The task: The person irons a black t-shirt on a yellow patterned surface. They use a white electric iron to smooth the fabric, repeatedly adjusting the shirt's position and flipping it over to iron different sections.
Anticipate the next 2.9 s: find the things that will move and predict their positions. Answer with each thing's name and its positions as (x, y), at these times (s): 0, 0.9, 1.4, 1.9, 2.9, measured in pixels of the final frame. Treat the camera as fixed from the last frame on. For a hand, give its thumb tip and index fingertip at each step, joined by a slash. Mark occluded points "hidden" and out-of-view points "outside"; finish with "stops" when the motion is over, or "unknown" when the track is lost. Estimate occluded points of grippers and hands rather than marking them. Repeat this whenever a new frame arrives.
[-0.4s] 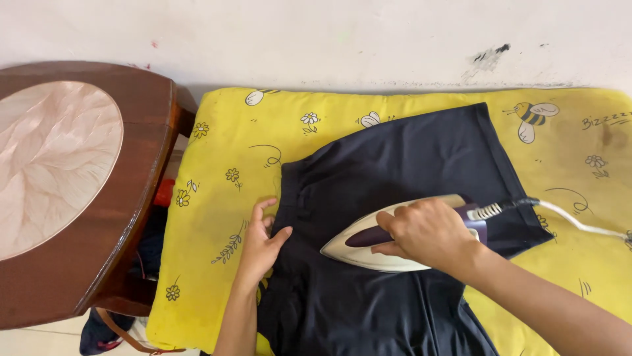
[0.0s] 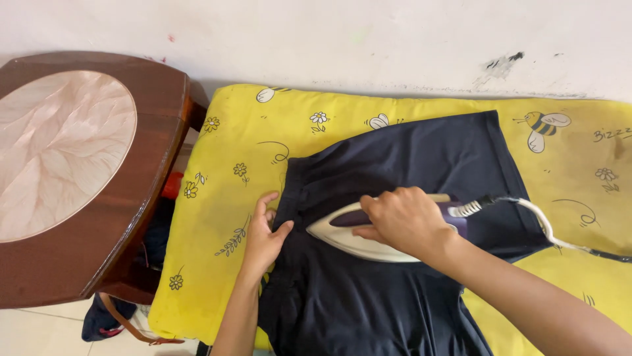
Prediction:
white and purple electric iron: (389, 229) (398, 149) (370, 154) (375, 175) (389, 213)
left hand: (290, 224)/(279, 196) (298, 157)/(283, 161) (297, 155)/(283, 158) (297, 156)/(284, 158) (292, 181)/(266, 150)
right hand: (365, 237)/(377, 214) (366, 145)/(393, 126) (338, 152)/(362, 136) (345, 169)/(372, 154) (356, 214)/(384, 201)

